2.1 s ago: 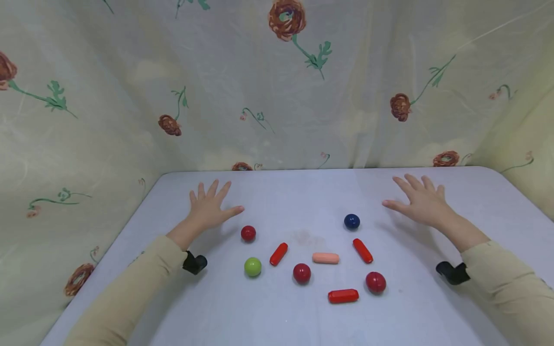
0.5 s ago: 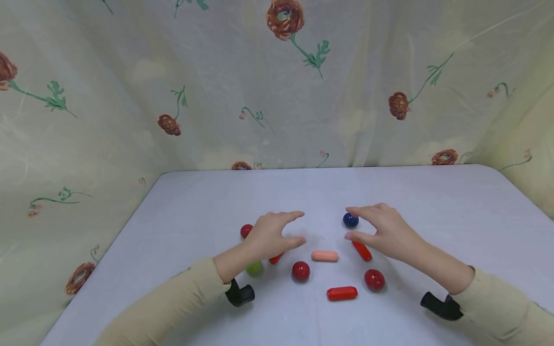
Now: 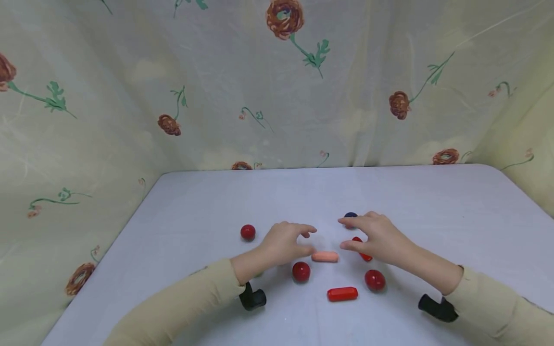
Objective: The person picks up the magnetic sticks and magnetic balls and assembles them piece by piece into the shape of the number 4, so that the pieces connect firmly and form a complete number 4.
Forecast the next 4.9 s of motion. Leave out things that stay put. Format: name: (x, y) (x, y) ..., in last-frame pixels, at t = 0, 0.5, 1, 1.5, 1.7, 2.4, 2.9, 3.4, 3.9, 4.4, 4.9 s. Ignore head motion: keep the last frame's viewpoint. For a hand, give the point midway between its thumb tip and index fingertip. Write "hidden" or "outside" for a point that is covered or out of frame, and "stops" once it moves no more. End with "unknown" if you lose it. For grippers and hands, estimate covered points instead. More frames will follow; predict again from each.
pink magnetic stick: (325, 257) (325, 257) (326, 256) (326, 256) (325, 252) (324, 247) (321, 244) (319, 240) stops
blue magnetic ball: (351, 218) (351, 218) (351, 218) (351, 218) (351, 218) (349, 221) (347, 223) (341, 230) (339, 235) stops
left hand: (319, 237) (325, 247) (324, 251) (325, 250) (325, 247) (323, 243) (321, 240) (318, 237) stops
right hand: (343, 231) (344, 232) (348, 226) (352, 217) (352, 216) (349, 218) (346, 220) (342, 226) (339, 231) stops

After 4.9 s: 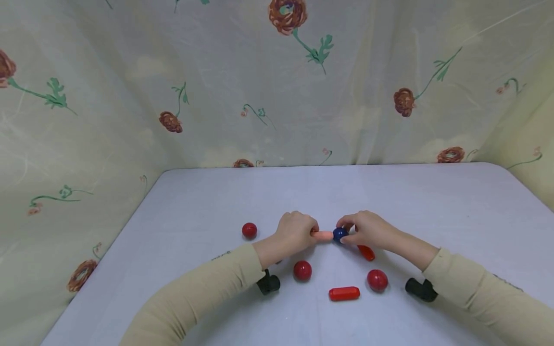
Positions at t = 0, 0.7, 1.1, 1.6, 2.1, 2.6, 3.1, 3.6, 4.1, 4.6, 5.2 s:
red magnetic ball: (302, 270) (302, 270) (302, 270) (303, 271) (305, 268) (302, 249) (299, 241) stops
left hand: (322, 233) (308, 232) (309, 253) (310, 264) (312, 262) (309, 245) (306, 236) stops

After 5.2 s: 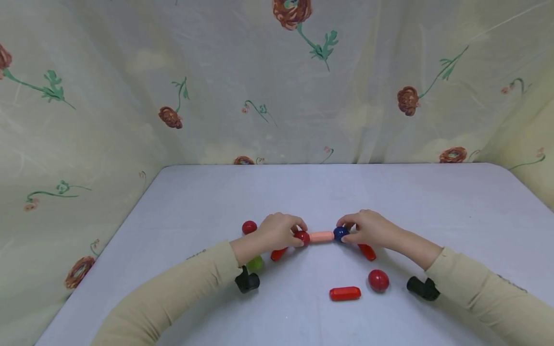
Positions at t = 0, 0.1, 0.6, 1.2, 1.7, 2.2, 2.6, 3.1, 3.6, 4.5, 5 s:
pink magnetic stick: (322, 236) (322, 236) (322, 236) (318, 236) (312, 232) stops
blue magnetic ball: (341, 234) (341, 232) (333, 225) (323, 221) (312, 218) stops
red magnetic ball: (301, 239) (302, 240) (308, 251) stops
red magnetic stick: (367, 251) (367, 251) (367, 251) (367, 251) (365, 248) (364, 247) (358, 246) (342, 248) (337, 250) stops
left hand: (308, 234) (308, 235) (314, 244) stops
right hand: (341, 230) (341, 229) (335, 221) (350, 226) (362, 244) (363, 245) (356, 243) (343, 243) (337, 246) (336, 246) (356, 226)

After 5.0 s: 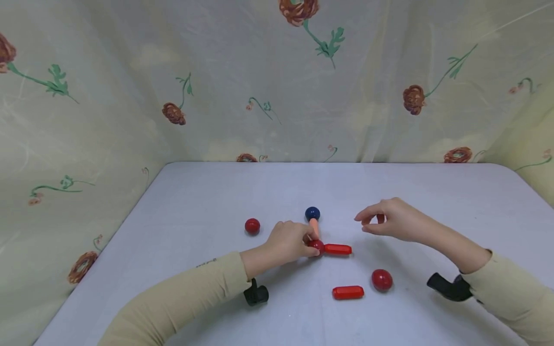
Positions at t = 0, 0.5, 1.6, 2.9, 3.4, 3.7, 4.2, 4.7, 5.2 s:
red magnetic ball: (382, 280) (381, 281) (378, 262) (360, 250) stops
right hand: (360, 225) (377, 275) (373, 258) (358, 247) (357, 247) (356, 247) (357, 247) (358, 246) (346, 279)

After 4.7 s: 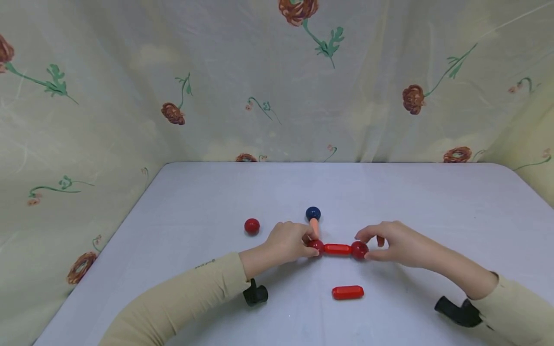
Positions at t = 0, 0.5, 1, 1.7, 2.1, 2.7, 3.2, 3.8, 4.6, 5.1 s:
red magnetic stick: (348, 292) (348, 292) (346, 295) (348, 290) (351, 265) (355, 238) (358, 229) (357, 229) (356, 234) (356, 234)
right hand: (358, 246) (346, 279) (342, 289) (344, 287) (347, 259) (352, 232) (356, 222) (355, 220) (355, 228) (355, 229)

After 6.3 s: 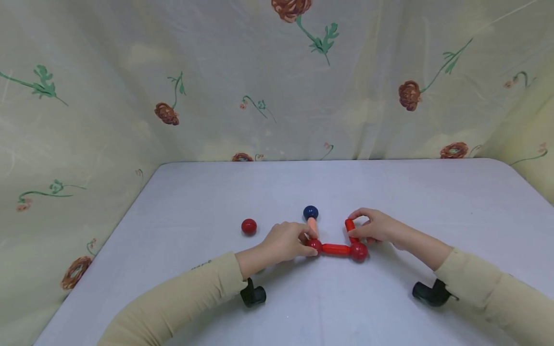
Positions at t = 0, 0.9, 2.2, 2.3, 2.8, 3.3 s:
left hand: (320, 242) (320, 242) (320, 243) (320, 242) (306, 228) (280, 235)
right hand: (350, 224) (355, 234) (358, 236) (357, 235) (359, 237) (360, 240)

